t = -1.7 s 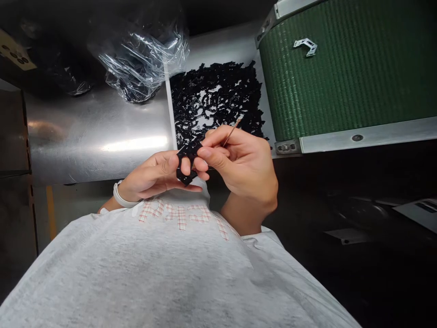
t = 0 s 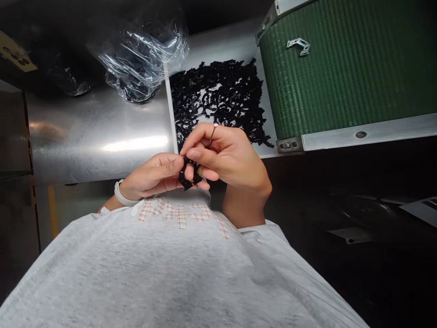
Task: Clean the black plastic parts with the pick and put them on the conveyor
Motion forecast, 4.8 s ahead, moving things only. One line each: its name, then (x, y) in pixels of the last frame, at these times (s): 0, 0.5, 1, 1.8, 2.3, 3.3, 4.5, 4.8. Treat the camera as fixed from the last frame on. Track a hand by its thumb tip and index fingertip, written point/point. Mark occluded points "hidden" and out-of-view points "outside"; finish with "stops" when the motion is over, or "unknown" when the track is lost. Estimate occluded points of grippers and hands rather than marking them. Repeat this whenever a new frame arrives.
thin metal pick: (211, 139) (230, 134) (229, 134) (232, 133) (236, 139) (232, 133) (211, 133) (206, 131)
black plastic part: (189, 171) (189, 151) (192, 151) (189, 149) (189, 149) (187, 146) (188, 151) (181, 143)
left hand: (183, 158)/(178, 179) (193, 162)/(191, 174) (186, 150)/(190, 171) (175, 138)/(177, 162) (176, 143)/(171, 163) (173, 139)/(171, 167) (176, 138)/(172, 176) (181, 155)/(179, 138)
right hand: (183, 154)/(189, 156) (188, 126)/(199, 142) (196, 123)/(200, 139) (207, 130)/(198, 134) (201, 138)/(198, 141) (202, 131)/(202, 137) (186, 130)/(193, 141) (184, 127)/(192, 141)

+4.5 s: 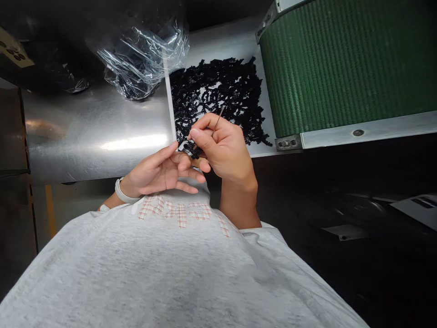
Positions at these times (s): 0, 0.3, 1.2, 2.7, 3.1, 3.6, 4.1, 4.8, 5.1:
thin metal pick: (214, 129) (208, 128) (203, 142) (206, 143) (217, 148) (225, 151) (237, 152) (223, 142) (221, 142)
black plastic part: (189, 148) (183, 140) (174, 152) (170, 135) (150, 2) hidden hidden hidden hidden
left hand: (177, 135)/(173, 174) (182, 152)/(180, 135) (174, 165)/(176, 167) (162, 133)/(168, 135) (163, 15)/(164, 17) (172, 79)/(174, 73) unknown
right hand: (189, 126)/(194, 138) (186, 123)/(193, 138) (184, 121)/(182, 143) (198, 131)/(192, 142) (203, 125)/(195, 139) (213, 143)/(211, 142) (225, 145)/(223, 143) (208, 140)/(211, 143) (206, 141)/(205, 140)

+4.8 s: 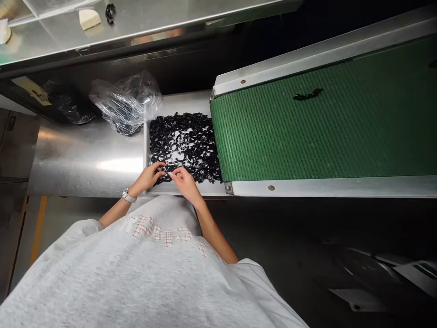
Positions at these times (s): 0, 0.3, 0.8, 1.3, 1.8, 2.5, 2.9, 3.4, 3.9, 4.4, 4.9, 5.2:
thin metal pick: (181, 177) (177, 177) (181, 177) (174, 181) (180, 186) (185, 187) (181, 187) (195, 189) (176, 225) (172, 227) stops
black plastic part: (163, 169) (164, 172) (166, 177) (162, 176) (165, 184) (164, 190) (161, 193) (154, 195) (147, 198) stops
left hand: (163, 172)/(166, 166) (167, 177)/(169, 168) (165, 173)/(168, 172) (163, 176)/(163, 170) (159, 177)/(161, 182) (157, 188)/(160, 197) (155, 189)/(158, 199) (145, 189)/(152, 199) (139, 195)/(148, 204) (139, 197)/(150, 204) (142, 197)/(152, 202) (142, 200)/(154, 205)
right hand: (169, 173)/(173, 177) (165, 174)/(167, 173) (169, 171)/(174, 173) (162, 177)/(166, 179) (168, 179)/(175, 179) (165, 191)/(167, 186) (164, 194)/(162, 191) (190, 186)/(173, 184) (162, 207)/(150, 210) (155, 209)/(147, 220) (151, 208)/(147, 215) (153, 204)/(153, 209)

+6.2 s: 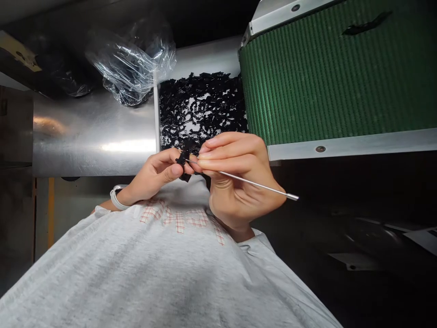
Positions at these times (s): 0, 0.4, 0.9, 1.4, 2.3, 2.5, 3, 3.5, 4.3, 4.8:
thin metal pick: (242, 179) (245, 185) (244, 189) (241, 181) (287, 190) (279, 181) (274, 175) (269, 172) (258, 177) (261, 173)
black plastic part: (184, 161) (186, 162) (187, 164) (186, 161) (183, 162) (185, 164) (190, 164) (190, 165) (194, 166) (195, 167)
left hand: (179, 165)/(189, 173) (181, 167)/(189, 174) (183, 168)/(190, 175) (182, 165)/(189, 172) (176, 155)/(182, 174) (171, 159)/(181, 178) (180, 162)/(185, 179) (184, 165)/(189, 178) (192, 168)/(194, 184) (193, 171)/(192, 184)
right hand: (208, 165)/(193, 168) (201, 168)/(199, 170) (196, 166)/(201, 171) (202, 166)/(196, 167) (227, 170)/(210, 161) (222, 163)/(221, 163) (223, 159)/(219, 159) (219, 157)/(215, 157) (212, 163)/(214, 162) (220, 163)/(212, 160)

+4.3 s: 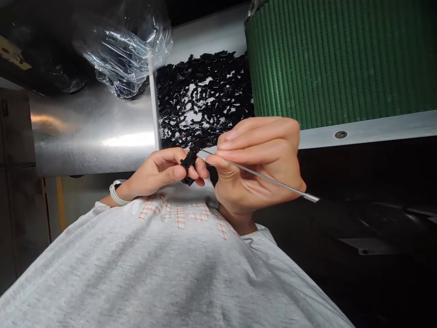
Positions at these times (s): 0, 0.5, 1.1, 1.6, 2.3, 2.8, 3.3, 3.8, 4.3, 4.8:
thin metal pick: (258, 174) (263, 169) (258, 168) (266, 170) (265, 172) hidden (230, 143) stops
left hand: (185, 166)/(190, 181) (186, 169)/(189, 181) (184, 167)/(189, 180) (186, 171)/(188, 183) (187, 171)/(190, 185) (177, 166)/(180, 177) (179, 166)/(183, 184) (180, 164)/(184, 184) (174, 157)/(184, 178) (179, 156)/(184, 177)
right hand: (207, 160)/(210, 158) (215, 159)/(208, 155) (221, 153)/(203, 152) (212, 160)/(210, 157) (208, 160)/(213, 159) (284, 164)/(258, 166) (221, 142)/(205, 158) (207, 152)/(209, 160) (217, 153)/(206, 158) (219, 141)/(203, 150)

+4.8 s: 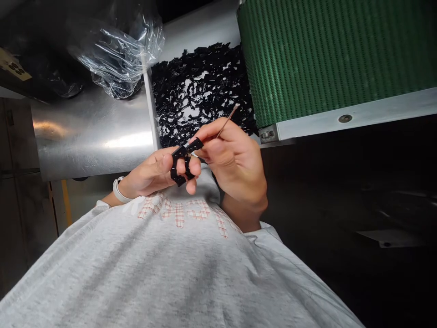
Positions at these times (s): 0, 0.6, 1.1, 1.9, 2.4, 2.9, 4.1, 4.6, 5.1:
thin metal pick: (218, 133) (215, 131) (210, 140) (219, 140) (220, 137) (217, 146) (209, 143) (203, 146) (195, 142)
black plastic part: (183, 158) (186, 159) (186, 161) (183, 160) (183, 153) (180, 151) (183, 132) (176, 140) (178, 144)
left hand: (169, 152)/(179, 174) (174, 153)/(179, 175) (179, 155)/(182, 177) (176, 152)/(178, 176) (174, 147)/(180, 170) (165, 128)/(175, 151) (186, 151)/(184, 149) (178, 138)/(177, 141) (173, 155)/(181, 155)
right hand: (209, 134)/(195, 144) (181, 161)/(189, 141) (190, 157)/(194, 156) (192, 159)/(203, 150) (196, 148)/(198, 142) (197, 150)/(192, 154) (192, 138)/(186, 152) (188, 140)/(189, 155) (184, 135)/(179, 156)

